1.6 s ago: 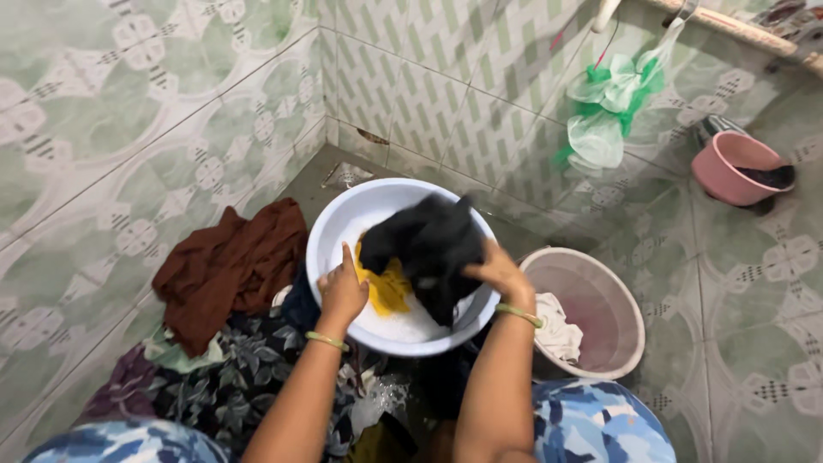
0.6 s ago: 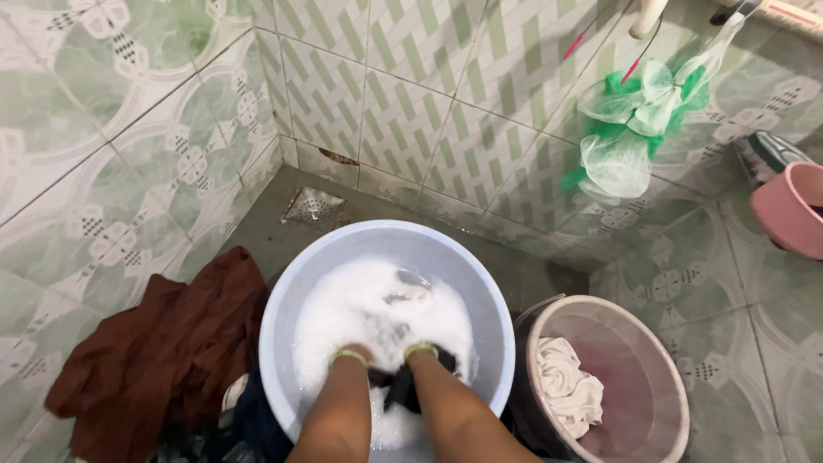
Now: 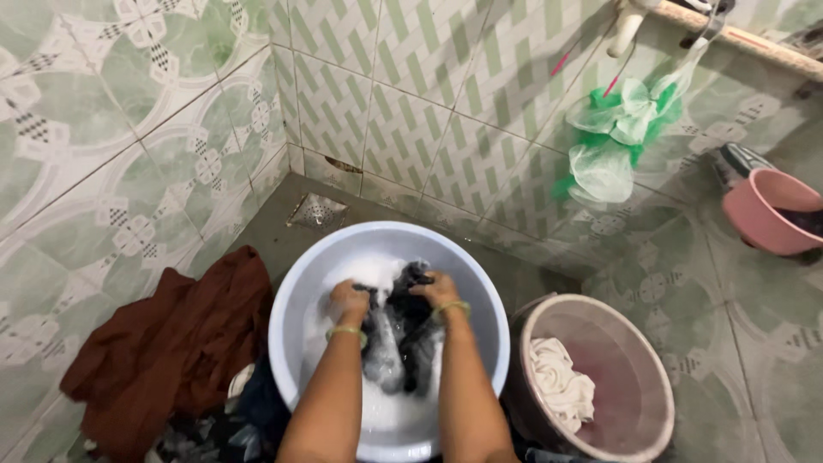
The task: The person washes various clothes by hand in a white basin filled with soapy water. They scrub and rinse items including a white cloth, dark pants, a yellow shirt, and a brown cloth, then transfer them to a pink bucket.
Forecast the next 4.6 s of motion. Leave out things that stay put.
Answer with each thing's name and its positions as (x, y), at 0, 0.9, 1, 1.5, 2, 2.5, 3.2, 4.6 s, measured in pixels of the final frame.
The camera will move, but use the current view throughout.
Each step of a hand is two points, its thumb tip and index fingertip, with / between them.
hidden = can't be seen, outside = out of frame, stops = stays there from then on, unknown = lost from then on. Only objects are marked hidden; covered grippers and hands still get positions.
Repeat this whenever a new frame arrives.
black and yellow shirt: (401, 322) (400, 349) (400, 350) (394, 328) (412, 323) (446, 281) (454, 267) (574, 377)
left hand: (365, 290)/(361, 284) (372, 329)/(352, 308) (373, 327)/(354, 313) (368, 290)/(356, 291) (390, 339)/(344, 298) (394, 293)/(376, 275) (357, 271)/(341, 258) (271, 358)/(271, 353)
right hand: (412, 291)/(421, 280) (367, 342)/(395, 307) (369, 345)/(393, 315) (396, 302)/(405, 280) (433, 246)/(436, 218) (505, 209)/(494, 202) (524, 194)/(504, 205) (417, 320)/(424, 302)

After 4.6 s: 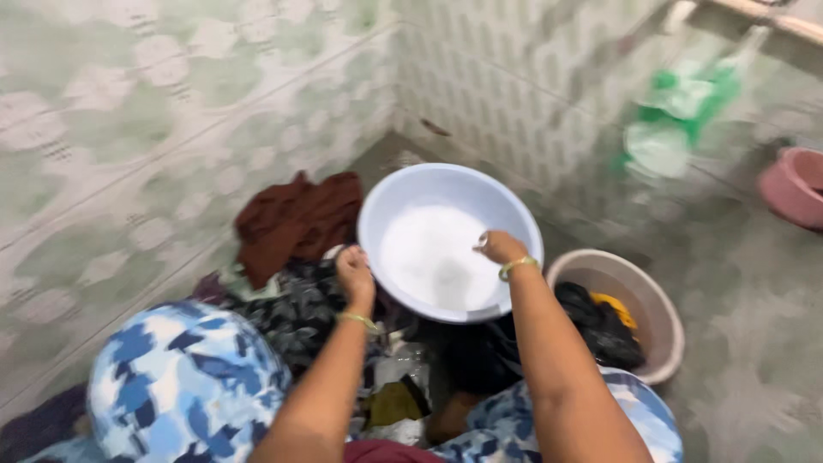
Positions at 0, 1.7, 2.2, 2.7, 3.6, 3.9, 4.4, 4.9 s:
dark leaf-print garment: (298, 315) (475, 237) (436, 241) (452, 237) (456, 238) (447, 246) (443, 257) (428, 278)
navy blue cloth: (352, 262) (352, 262) (304, 233) (251, 317) stops
left hand: (358, 249)/(358, 248) (370, 283)/(349, 273) (295, 237)/(280, 233) (329, 241)/(319, 247) (382, 240)/(370, 203) stops
right hand: (473, 251)/(482, 241) (486, 231)/(488, 191) (423, 210)/(423, 211) (413, 258)/(415, 252) (436, 274)/(448, 245) (459, 247)/(469, 216) (428, 269)/(426, 255) (432, 302)/(427, 273)

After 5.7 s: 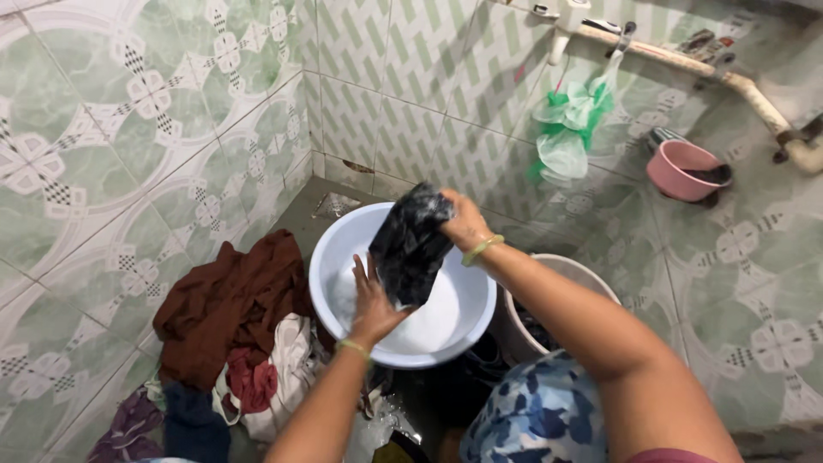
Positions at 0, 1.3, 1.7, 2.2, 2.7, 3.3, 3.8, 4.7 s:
dark leaf-print garment: (411, 244) (406, 269) (483, 248) (666, 221) (544, 326) stops
beige garment: (291, 370) (291, 370) (291, 370) (291, 370) (288, 354) (378, 267) (422, 300) (405, 344)
dark purple garment: hidden hidden hidden hidden hidden (274, 441) (277, 420) (335, 285)
left hand: (412, 301)/(365, 255) (384, 250)/(399, 249) (321, 288)/(315, 275) (290, 370)/(276, 365) (251, 317)/(251, 307) (419, 308)/(346, 278) (299, 358)/(259, 376) (331, 288)/(314, 281)
right hand: (426, 222)/(424, 209) (405, 246)/(403, 240) (511, 192)/(498, 200) (695, 180)/(689, 170) (516, 288)/(521, 266) (455, 220)/(448, 204) (490, 232)/(485, 199) (417, 305)/(399, 253)

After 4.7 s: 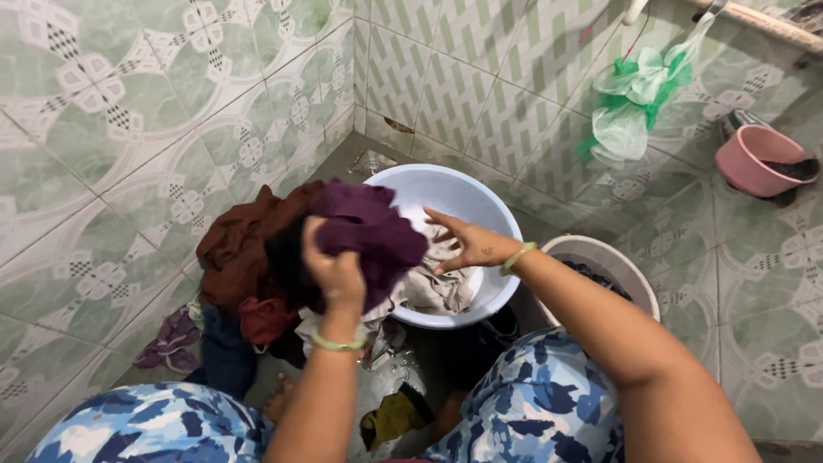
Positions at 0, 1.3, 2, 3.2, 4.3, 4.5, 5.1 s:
beige garment: (435, 277) (435, 277) (435, 277) (435, 277) (397, 296) (398, 269) (429, 266)
dark purple garment: (369, 231) (410, 243) stops
black pants: (291, 264) (394, 245) (425, 231) (485, 225) (459, 243) (448, 255) (439, 232)
left hand: (362, 238)/(347, 228) (425, 255)/(406, 246) (332, 252)/(336, 235) (384, 311)/(337, 272) (393, 276)/(384, 265) (400, 255)/(394, 250) (350, 299)/(327, 298)
right hand: (443, 267)/(431, 214) (419, 266)/(413, 247) (507, 202)/(511, 173) (582, 163)/(573, 147) (504, 187)/(522, 169) (445, 272)/(441, 228) (481, 252)/(486, 245)

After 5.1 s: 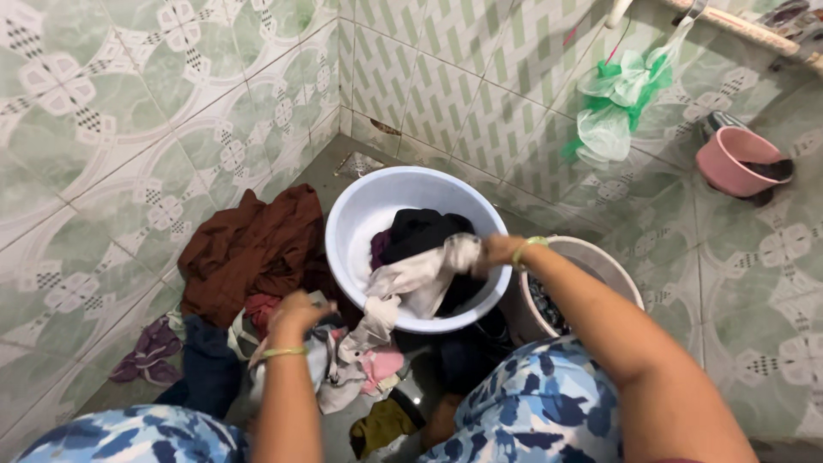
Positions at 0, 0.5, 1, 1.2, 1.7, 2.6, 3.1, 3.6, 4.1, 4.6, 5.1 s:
beige garment: (418, 277) (415, 261) (401, 277) (408, 293) (413, 301) hidden hidden hidden hidden (393, 278) (393, 278)
black pants: (428, 238) (435, 242) (433, 264) (449, 282) (455, 298) (434, 282) (450, 221) (430, 226) (503, 125) (442, 144) (582, 173)
navy and peach patterned cloth: (302, 354) (280, 348) stops
left hand: (337, 308)/(314, 306) (392, 221)/(375, 223) (417, 300)/(408, 255) (413, 304)/(399, 273) (406, 289)/(395, 277) (455, 242)/(445, 220) (436, 260)/(388, 228) (400, 205)/(401, 189) (448, 85)/(473, 79) (386, 107)/(396, 102) (524, 159)/(522, 145)
right hand: (471, 258)/(476, 251) (447, 256)/(448, 222) (408, 264)/(423, 248) (403, 275)/(418, 260) (406, 294)/(417, 270) (433, 248)/(434, 244) (502, 165)/(490, 161) (487, 227)/(475, 211) (418, 253)/(425, 233) (503, 180)/(490, 174) (664, 185)/(659, 170)

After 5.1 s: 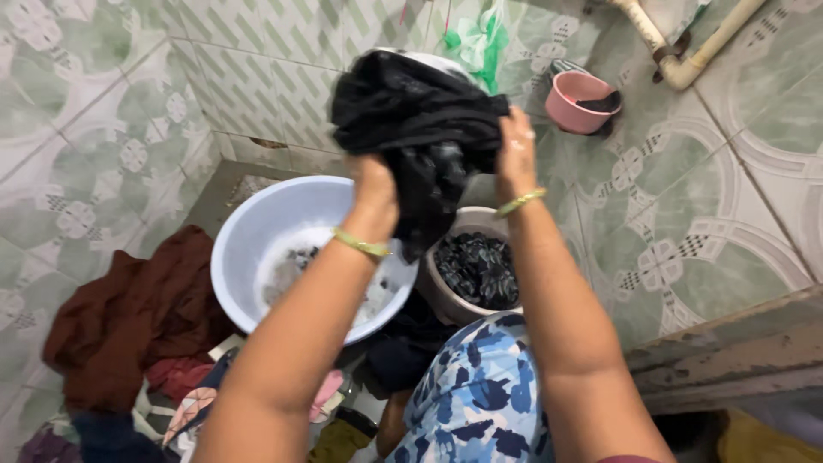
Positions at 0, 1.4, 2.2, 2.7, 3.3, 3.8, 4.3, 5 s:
beige garment: (289, 277) (289, 277) (311, 303) (303, 252) (301, 223) (290, 244) (288, 238) (310, 236)
dark purple garment: (306, 258) (306, 258) (293, 282) (326, 202) (354, 164) (273, 227) (301, 213) (326, 190)
black pants: (418, 135) (484, 254) stops
left hand: (369, 136)/(370, 123) (275, 286)/(273, 285) (264, 284)/(263, 287) (268, 273)/(267, 278) (282, 246)/(301, 240) (264, 225)/(299, 211) (291, 225)/(288, 217) (286, 218)/(303, 209)
right hand: (505, 126)/(501, 113) (373, 261)/(371, 239) (309, 307)/(312, 279) (346, 231)/(349, 201) (353, 193)/(362, 169) (336, 232)/(315, 229) (327, 212)/(321, 215) (337, 200)/(314, 210)

